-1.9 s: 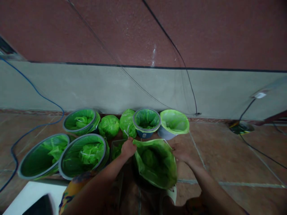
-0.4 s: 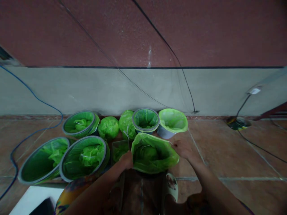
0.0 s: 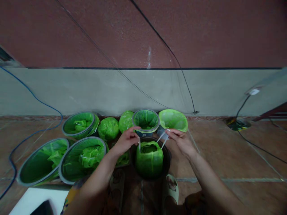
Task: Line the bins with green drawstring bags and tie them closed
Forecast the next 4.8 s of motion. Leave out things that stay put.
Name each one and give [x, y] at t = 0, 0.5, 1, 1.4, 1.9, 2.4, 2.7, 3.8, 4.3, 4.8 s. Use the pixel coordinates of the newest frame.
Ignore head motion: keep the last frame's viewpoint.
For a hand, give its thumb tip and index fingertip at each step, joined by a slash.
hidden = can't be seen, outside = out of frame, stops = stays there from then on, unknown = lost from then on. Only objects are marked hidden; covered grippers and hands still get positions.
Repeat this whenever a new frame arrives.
left hand: [141, 140]/[142, 130] [149, 131]/[152, 126] [154, 141]/[156, 146] [152, 142]/[153, 147] [158, 148]/[160, 154] [153, 142]/[154, 146] [150, 144]/[156, 143] [146, 143]/[145, 146] [155, 147]/[154, 145] [153, 142]/[153, 145]
right hand: [167, 132]/[164, 133] [145, 142]/[147, 146] [162, 126]/[161, 129] [154, 131]/[153, 134] [157, 128]/[155, 127] [157, 148]/[157, 152] [153, 140]/[150, 142] [160, 144]/[162, 147] [151, 142]/[157, 148] [150, 144]/[150, 145]

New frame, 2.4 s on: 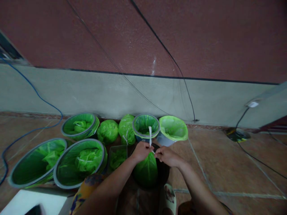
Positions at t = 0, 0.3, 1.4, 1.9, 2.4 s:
left hand: [153, 149]/[154, 153] [151, 151]/[157, 151] [146, 150]/[145, 153] [156, 155]/[154, 153] [154, 149]/[153, 152]
right hand: [157, 155]/[156, 160] [154, 147]/[151, 149] [160, 151]/[162, 154] [152, 149]/[157, 156] [151, 151]/[150, 152]

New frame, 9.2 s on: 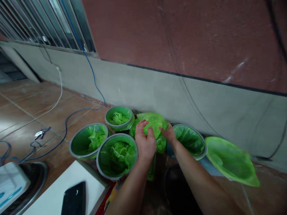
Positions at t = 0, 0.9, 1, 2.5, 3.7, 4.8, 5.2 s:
left hand: [150, 128]/[150, 123] [146, 125]/[145, 123] [145, 125]/[144, 123] [177, 150]/[180, 140] outside outside [226, 186]/[231, 186]

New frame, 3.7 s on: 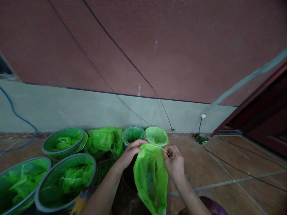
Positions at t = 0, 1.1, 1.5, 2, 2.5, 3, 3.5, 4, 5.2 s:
empty green drawstring bag: [151, 176] [154, 170] [154, 167] [149, 173] [154, 166] [169, 158] [150, 157] [150, 168] [146, 177]
left hand: [143, 151]/[148, 146] [151, 158]/[148, 158] [135, 143]/[138, 143] [144, 149]/[146, 148] [137, 151]/[142, 144] [129, 145]/[131, 139] [138, 150]/[139, 146] [136, 152]/[138, 149] [131, 149]/[135, 145]
right hand: [165, 150]/[164, 153] [180, 149]/[178, 147] [185, 158]/[182, 156] [152, 155]/[153, 145] [170, 150]/[166, 144] [209, 163]/[208, 157] [148, 160]/[151, 148] [165, 152]/[163, 146] [166, 163]/[164, 156]

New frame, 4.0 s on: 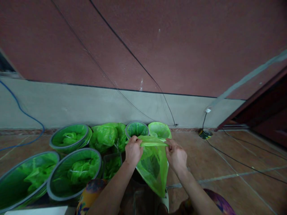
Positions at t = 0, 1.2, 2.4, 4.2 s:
empty green drawstring bag: [153, 162] [150, 170] [165, 144] [143, 174]
left hand: [140, 146]/[142, 144] [135, 144]/[138, 140] [123, 145]/[126, 138] [127, 188]/[127, 189]
right hand: [169, 147]/[166, 141] [170, 157]/[168, 151] unknown

